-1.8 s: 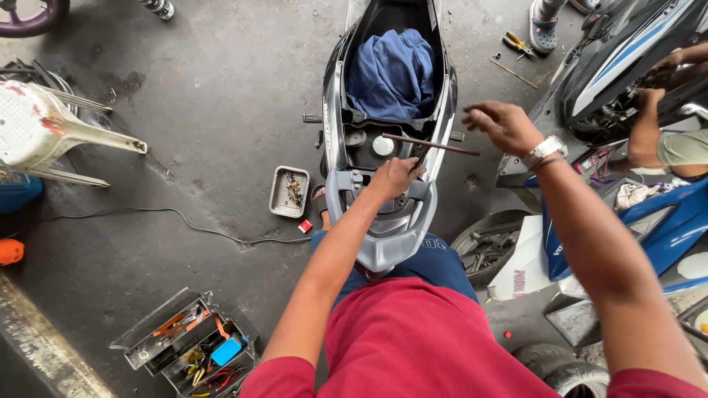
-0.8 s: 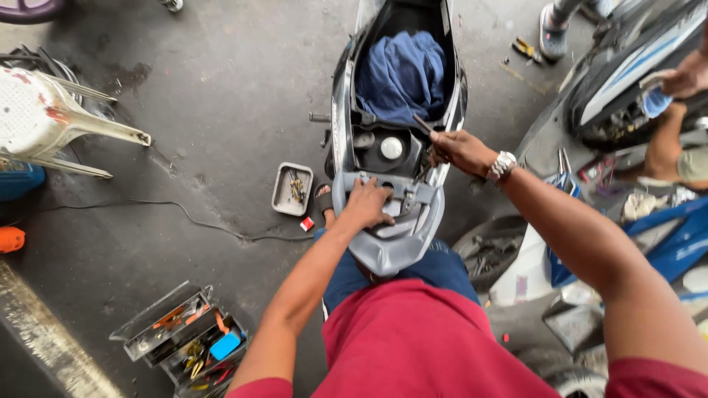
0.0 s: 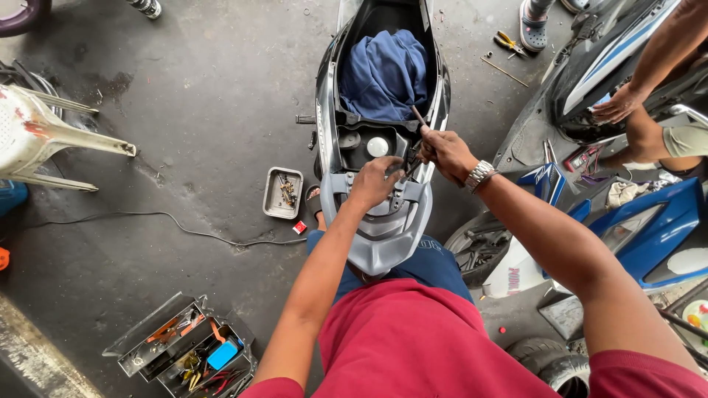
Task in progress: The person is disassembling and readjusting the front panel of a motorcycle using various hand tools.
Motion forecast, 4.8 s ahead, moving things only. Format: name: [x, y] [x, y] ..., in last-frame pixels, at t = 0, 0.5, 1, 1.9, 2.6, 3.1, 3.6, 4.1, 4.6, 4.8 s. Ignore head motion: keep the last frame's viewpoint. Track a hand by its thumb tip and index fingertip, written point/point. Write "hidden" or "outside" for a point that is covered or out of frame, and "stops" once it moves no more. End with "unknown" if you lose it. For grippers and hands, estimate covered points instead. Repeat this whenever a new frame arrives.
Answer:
T-handle socket wrench: [419, 146] [421, 146] [373, 152] [362, 146] [357, 150] [351, 151] [357, 158] [360, 158] [358, 165] [352, 166]
left hand: [402, 173]/[402, 161] [412, 179]/[411, 163] [372, 178]/[370, 173] [361, 170]/[361, 169] [361, 171]/[358, 172] [357, 171]/[359, 174] [360, 170]/[357, 158] [359, 174]/[356, 165] stops
right hand: [423, 125]/[431, 148] [422, 125]/[424, 150] [371, 155]/[374, 153] [351, 138]/[365, 146] [355, 159]/[357, 144] [354, 148]/[340, 143] [344, 169]/[354, 151] [335, 165]/[355, 157] [350, 148]/[359, 157] [350, 149]/[358, 156]

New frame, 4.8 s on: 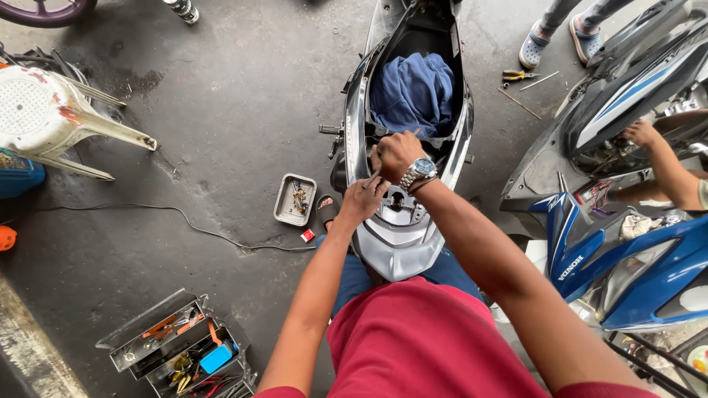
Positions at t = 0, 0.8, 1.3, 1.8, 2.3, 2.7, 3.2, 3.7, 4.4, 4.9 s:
T-handle socket wrench: [378, 171] [570, 122] [541, 155] [286, 241] [150, 247] [227, 209] [238, 160] [284, 169] [290, 180] [290, 176]
grey lower side panel: hidden hidden hidden hidden hidden hidden hidden [358, 20] [348, 38] [358, 40]
left hand: [389, 181]/[381, 177] [368, 230]/[361, 219] [248, 255]/[249, 254] [143, 271]/[143, 271] [143, 280]/[148, 280] [109, 161]/[116, 158] [98, 93]/[103, 94] [260, 34]/[262, 32] [353, 24]/[364, 41] [364, 28]/[372, 36]
right hand: [380, 154]/[386, 162] [547, 144]/[542, 153] [571, 172]/[575, 183] [325, 259]/[344, 245] [207, 284]/[221, 275] [255, 235]/[269, 236] [251, 189]/[261, 198] [280, 188]/[274, 196] [288, 202]/[288, 207] unknown

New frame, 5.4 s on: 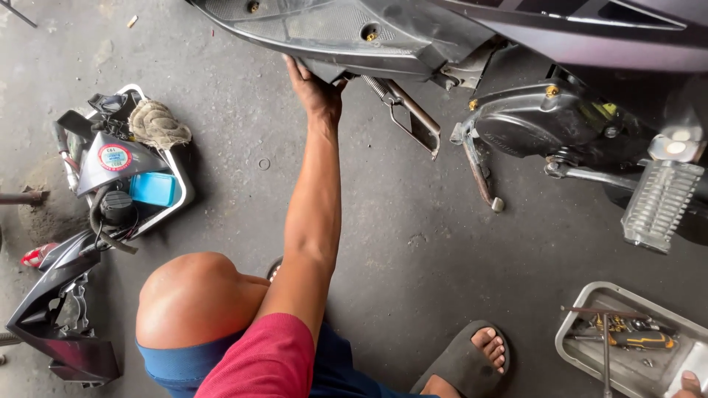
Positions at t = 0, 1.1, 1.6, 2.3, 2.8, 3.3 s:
metal tray of bolts: [631, 341] [424, 219] [362, 167] [338, 224] [312, 284] [253, 259]
grey lower side panel: [330, 69] [366, 61] [359, 67] [344, 94] stops
left hand: [283, 55]/[304, 34] [303, 22]/[329, 13] [271, 15]/[301, 58] [229, 63]/[224, 76] [71, 185]/[97, 215] outside
right hand: [681, 337]/[687, 351] [456, 212]/[471, 204] [394, 169]/[410, 157] [378, 202]/[387, 186] [431, 256]/[452, 234] [296, 256]/[306, 242]

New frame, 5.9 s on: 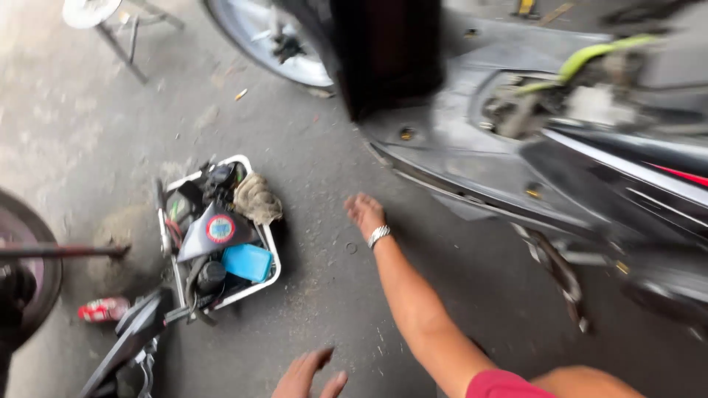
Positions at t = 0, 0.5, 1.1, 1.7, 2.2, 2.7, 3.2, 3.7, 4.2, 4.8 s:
left hand: [348, 373]/[335, 350] outside outside unknown
right hand: [355, 199]/[358, 196] [536, 327]/[533, 312] unknown

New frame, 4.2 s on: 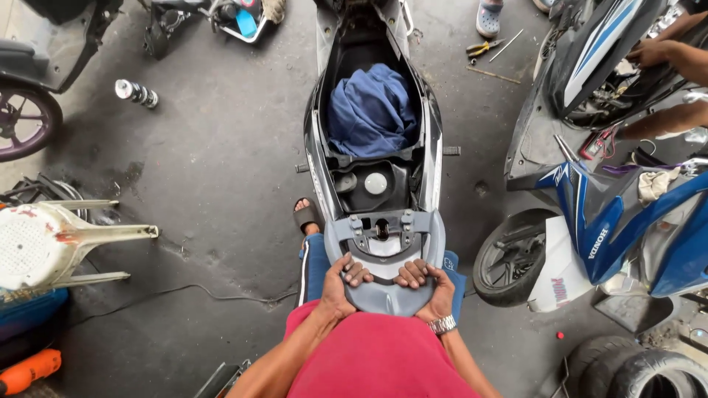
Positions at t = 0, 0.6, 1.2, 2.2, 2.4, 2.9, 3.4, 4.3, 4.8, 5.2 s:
black and grey scooter with open seat: [372, 122] [359, 110] [318, 95] [306, 92] [299, 87] [269, 80] [264, 87] [268, 86] [264, 89] [300, 28]
left hand: [351, 254]/[346, 270] [324, 241]/[318, 255] [255, 217]/[246, 229] [230, 208]/[219, 221] [216, 203]/[200, 217] [161, 186]/[145, 193] [147, 191]/[138, 199] [147, 183]/[138, 189] [143, 185]/[124, 195] [168, 162]/[153, 165]
right hand: [427, 267]/[428, 273] [397, 268]/[400, 261] [315, 247]/[320, 241] [289, 241]/[293, 236] [274, 234]/[279, 228] [216, 222]/[222, 217] [202, 229]/[209, 226] [374, 317]/[375, 321] [420, 259]/[426, 254] [491, 105]/[489, 106]

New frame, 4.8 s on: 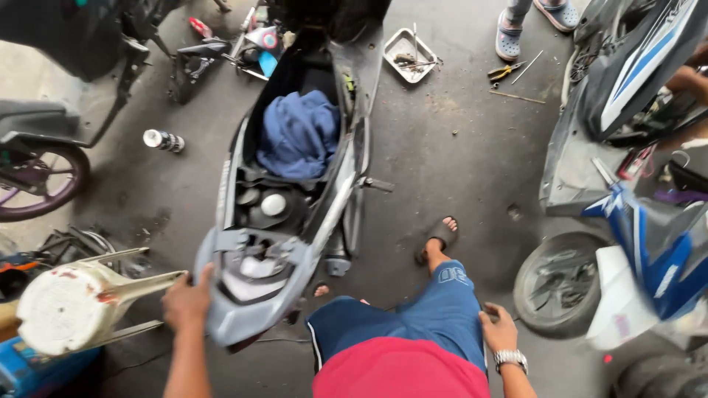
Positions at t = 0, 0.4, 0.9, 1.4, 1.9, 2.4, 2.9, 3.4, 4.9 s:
black and grey scooter with open seat: [301, 142] [302, 107] stops
yellow and black screwdriver: [407, 61] [407, 61] [407, 61] [407, 61] [412, 48] [417, 34] [429, 42] [442, 66] [427, 34]
left hand: [209, 266]/[188, 274] [241, 248]/[228, 253] [449, 78]/[442, 77] outside [418, 22]/[417, 28] [407, 61]/[404, 65] [423, 24]/[422, 29] [403, 59]/[403, 57] [416, 30]/[415, 30]
right hand: [481, 312]/[485, 304] [549, 159]/[545, 158] [523, 56]/[520, 55] [444, 45]/[440, 47] [405, 65]/[405, 62] [418, 35]/[416, 25] [425, 26]/[421, 41] [435, 57]/[433, 63] [423, 42]/[418, 32]

